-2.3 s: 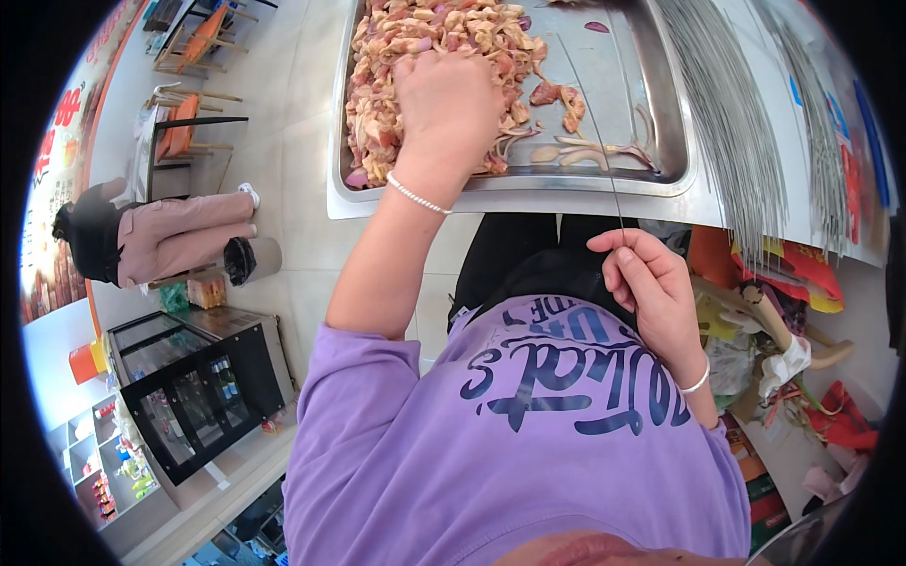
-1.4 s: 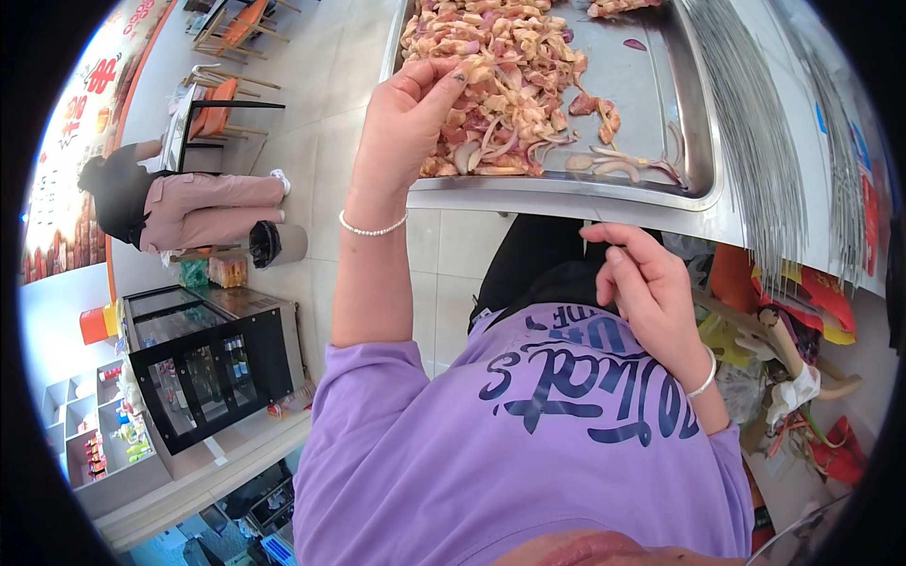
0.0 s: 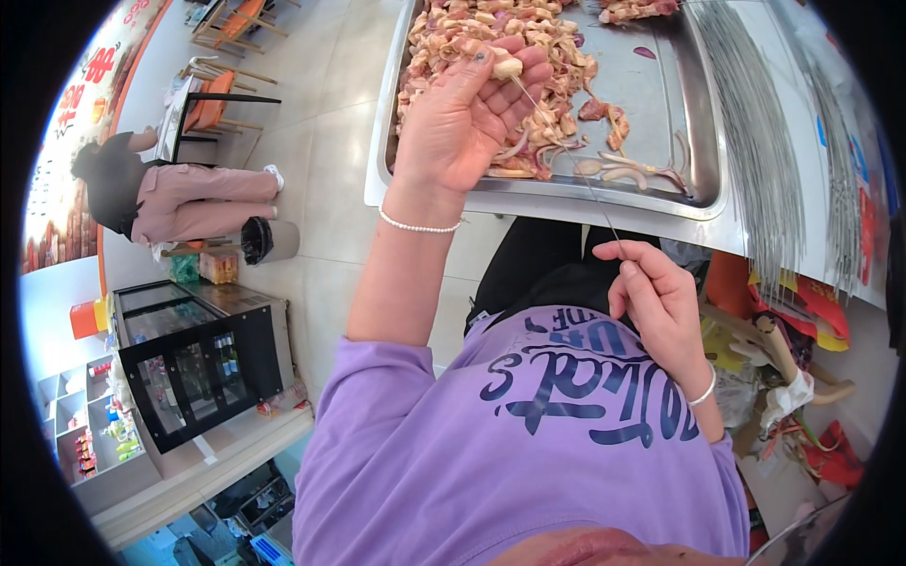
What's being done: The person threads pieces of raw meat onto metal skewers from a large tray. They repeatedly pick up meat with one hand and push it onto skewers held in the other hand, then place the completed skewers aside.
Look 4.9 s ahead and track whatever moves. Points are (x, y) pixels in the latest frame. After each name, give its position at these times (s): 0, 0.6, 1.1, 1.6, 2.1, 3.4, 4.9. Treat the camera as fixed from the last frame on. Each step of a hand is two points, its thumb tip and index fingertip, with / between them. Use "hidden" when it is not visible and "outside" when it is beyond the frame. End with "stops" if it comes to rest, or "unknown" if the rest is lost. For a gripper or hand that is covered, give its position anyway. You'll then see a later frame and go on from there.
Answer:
thin metal skewer: (573, 158) (582, 170) (592, 166) (594, 165) (600, 168) (613, 184) (616, 183)
fatty strip of raw meat: (505, 65) (517, 79) (525, 63) (536, 75) (548, 87) (575, 123) (585, 140)
left hand: (481, 51)/(513, 42) (500, 57)/(517, 47) (522, 67)/(536, 47) (523, 73)/(543, 71) (547, 93)/(567, 92) (543, 78)/(574, 78) (547, 92)/(574, 86)
right hand: (628, 267)/(602, 257) (637, 275)/(612, 263) (638, 272)/(614, 262) (640, 269)/(616, 257) (642, 269)/(618, 255) (652, 284)/(626, 276) (645, 276)/(621, 266)

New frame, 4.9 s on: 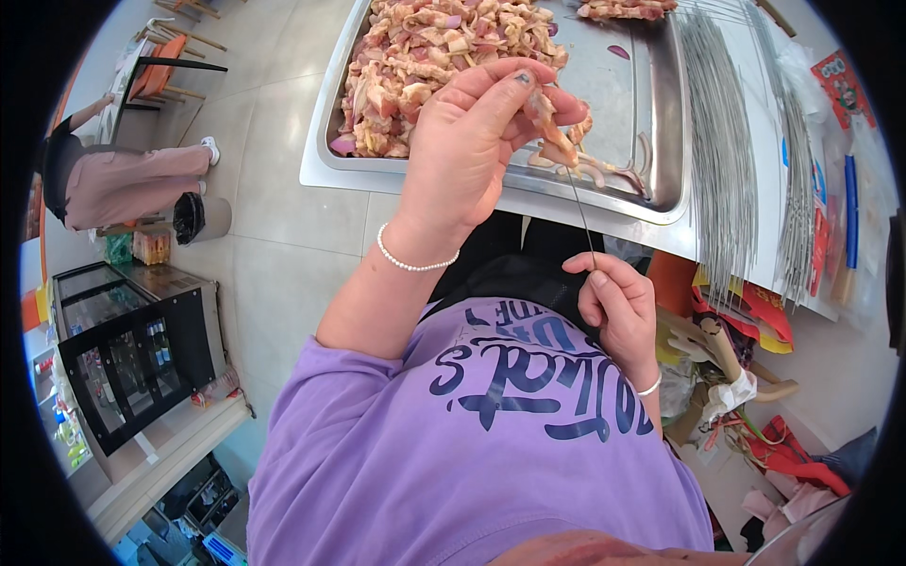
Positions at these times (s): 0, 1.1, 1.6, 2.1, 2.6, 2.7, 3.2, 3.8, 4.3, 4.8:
thin metal skewer: (572, 178) (650, 161) (591, 173) (625, 164) (597, 165) (591, 162) (531, 160) (539, 166) stops
fatty strip of raw meat: (552, 132) (649, 102) (595, 144) (624, 150) (595, 156) (587, 154) (539, 180) (547, 187) stops
pink piece of raw meat: hidden hidden hidden hidden (443, 41) (410, 0) (471, 39) (480, 49) (492, 54) (507, 61)
left hand: (518, 76)/(548, 74) (603, 169)/(611, 159) (587, 90)/(606, 104) (604, 139)/(603, 110) (425, 44)/(428, 35) (408, 10)/(427, 13) (454, 26)/(499, 29) (468, 32)/(498, 35) (481, 44)/(507, 54) (497, 57)/(524, 74)
right hand: (596, 275)/(570, 263) (649, 248)/(616, 234) (601, 255)/(569, 245) (625, 250)/(598, 244) (608, 255)/(581, 254) (605, 256)/(578, 256) (579, 259)/(552, 261) (584, 271)/(556, 270) (583, 264)/(555, 264) (576, 264)/(549, 262)

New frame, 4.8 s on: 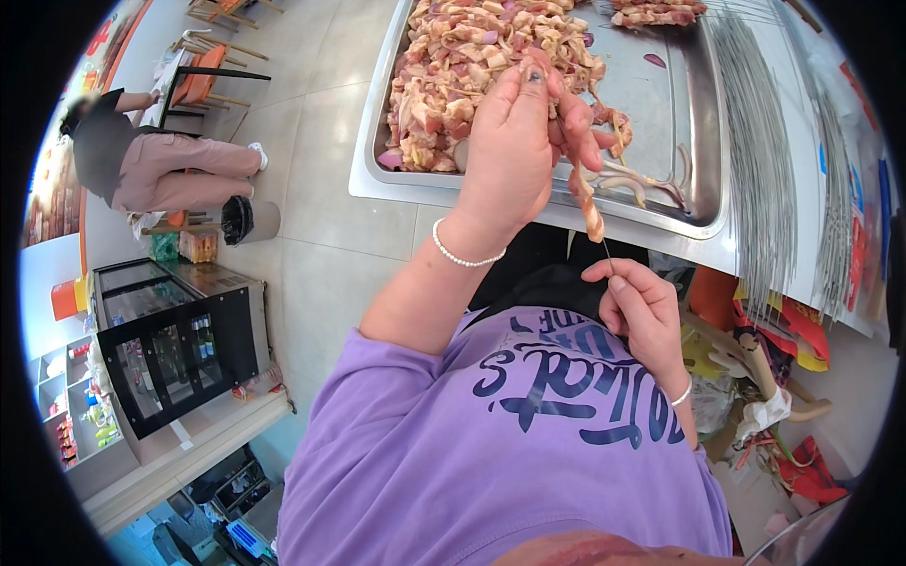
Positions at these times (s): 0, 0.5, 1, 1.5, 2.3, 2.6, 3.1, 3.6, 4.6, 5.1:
pink piece of raw meat: (544, 78) (550, 87) (550, 85) (542, 96) (546, 115) (547, 120) (565, 131) (559, 131) (561, 146) (564, 147)
left hand: (534, 74)/(561, 91) (546, 95)/(568, 113) (528, 69)/(561, 62) (512, 66)/(545, 76) (524, 83)/(550, 97) (528, 90)/(555, 103) (549, 105)/(574, 123) (526, 85)/(562, 95) (542, 109)/(568, 121) (541, 85)/(561, 102)
right hand: (616, 278)/(591, 275) (608, 274)/(583, 269) (620, 279)/(593, 274) (625, 277)/(600, 272) (623, 281)/(598, 273) (620, 280)/(594, 273) (628, 278)/(602, 271) (624, 284)/(599, 277) (609, 268)/(582, 257) (609, 266)/(585, 258)

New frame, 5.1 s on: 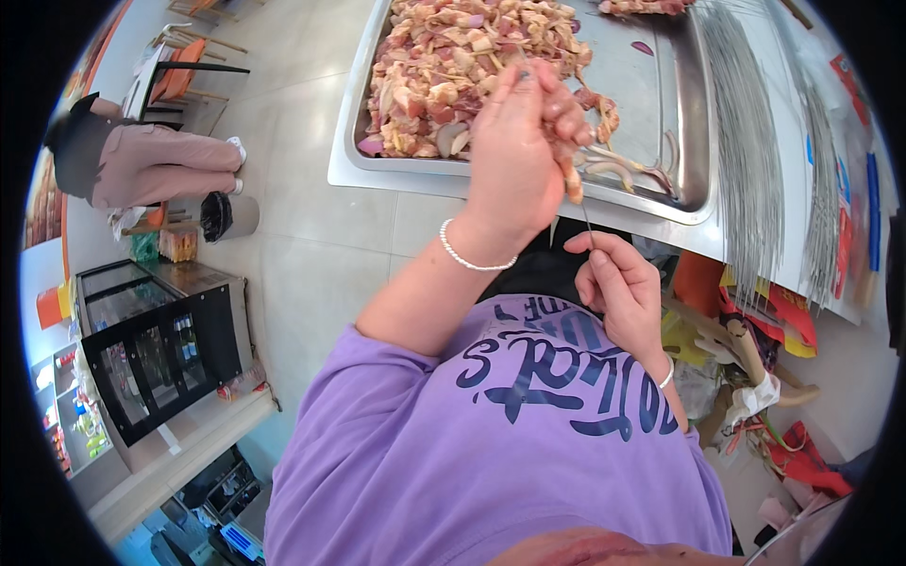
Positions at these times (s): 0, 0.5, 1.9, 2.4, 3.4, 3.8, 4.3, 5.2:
thin metal skewer: (566, 164) (585, 163) (677, 171) (674, 167) (671, 166) (675, 169) (597, 154) (575, 160)
fatty strip of raw meat: (571, 177) (586, 172) (678, 162) (673, 163) (670, 160) (673, 166) (601, 172) (582, 179)
pink piece of raw meat: (553, 130) (576, 112) (683, 99) (677, 99) (673, 98) (678, 104) (584, 109) (553, 116)
stringy piece of raw meat: hidden hidden hidden hidden hidden (607, 75) (555, 34) (528, 42)
left hand: (531, 67)/(551, 85) (544, 74)/(590, 77) (581, 95)/(581, 90) (575, 67)/(587, 69) (563, 73)/(565, 68) (599, 73)/(602, 71) (537, 28)/(554, 29) (512, 39)/(538, 40)
right hand: (598, 252)/(573, 244) (603, 246)/(578, 234) (669, 255)/(650, 253) (667, 258)/(648, 257) (665, 255)/(646, 253) (667, 258)/(648, 258) (632, 265)/(613, 271) (619, 269)/(600, 275)

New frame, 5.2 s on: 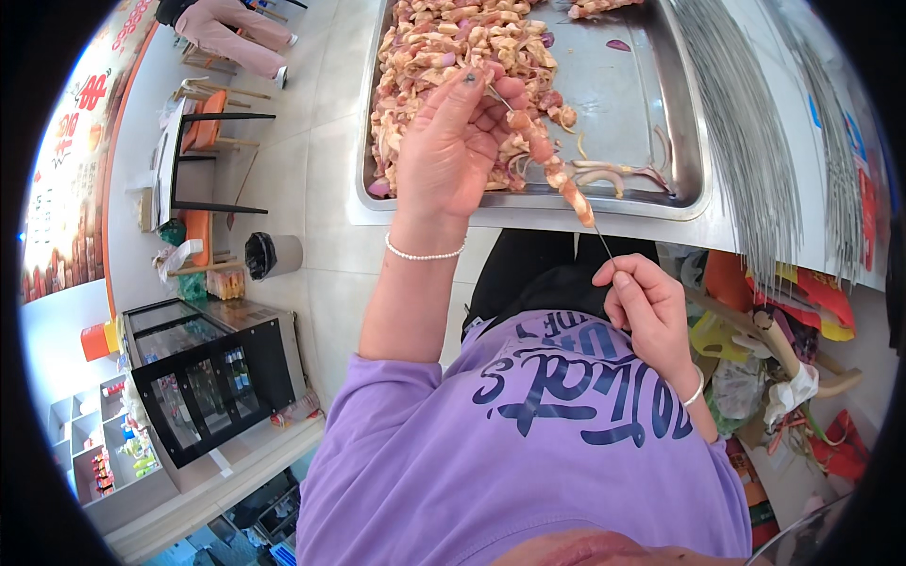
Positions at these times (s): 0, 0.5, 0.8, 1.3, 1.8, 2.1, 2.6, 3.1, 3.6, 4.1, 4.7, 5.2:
thin metal skewer: (561, 175) (590, 167) (642, 156) (586, 172) (579, 172) (580, 173) (593, 174) (582, 177) (576, 177) (574, 179) (561, 178) (563, 171)
fatty strip of raw meat: (571, 192) (592, 169) (640, 153) (597, 190) (590, 191) (590, 191) (599, 188) (593, 199) (588, 198) (583, 195) (565, 184) (567, 176)
pink piece of raw meat: (532, 137) (563, 115) (619, 99) (565, 132) (561, 136) (562, 137) (578, 136) (567, 149) (564, 150) (563, 149) (559, 149) (555, 149)
stringy piece of raw meat: (484, 75) (539, 86) (599, 64) (506, 68) (506, 70) (510, 72) (551, 96) (523, 90) (531, 103) (535, 109) (520, 95) (527, 99)
left hand: (468, 77)/(494, 71) (516, 99)/(542, 91) (526, 120)/(536, 108) (467, 60)/(480, 50) (475, 56)/(487, 52) (486, 61)/(501, 59) (545, 97)/(551, 95) (491, 68)/(525, 59) (502, 73)/(532, 68) (505, 77)/(532, 71) (506, 75)/(539, 77) (517, 85)/(554, 93)
right hand: (619, 276)/(601, 284) (632, 261)/(610, 272) (669, 251)/(646, 260) (646, 274)/(627, 286) (642, 271)/(623, 283) (639, 271)/(620, 283) (637, 270)/(618, 282) (638, 277)/(620, 289) (632, 275)/(614, 286) (619, 273)/(601, 283) (605, 254)/(583, 264) (601, 243)/(580, 252)

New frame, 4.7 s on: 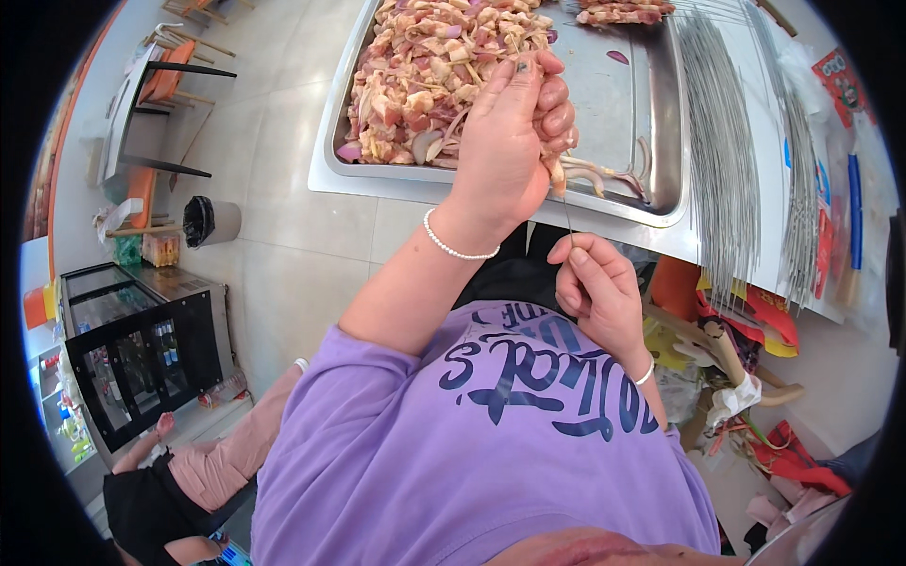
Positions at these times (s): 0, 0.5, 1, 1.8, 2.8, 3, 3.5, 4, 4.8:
thin metal skewer: (555, 167) (560, 161) (547, 161) (587, 141) outside stops
fatty strip of raw meat: (556, 174) (561, 167) (551, 172) (588, 140) outside stops
pink piece of raw meat: (551, 140) (551, 139) (533, 131) (561, 108) outside stops
stringy piece of raw meat: (535, 78) (541, 84) (516, 82) (539, 74) outside stops
left hand: (524, 56)/(556, 66) (531, 69)/(565, 85) (492, 54)/(543, 61) (528, 78)/(551, 61) (539, 125)/(554, 108) (542, 127)/(558, 114) (538, 123)/(554, 115) stops
right hand: (579, 249)/(556, 256) (578, 238)/(555, 244) (576, 245)/(555, 250) (633, 208)/(626, 198) (710, 10)/(707, 1) (713, 20)/(711, 14) (742, 115)/(756, 122) (757, 161)/(760, 169) (826, 181)/(811, 176)

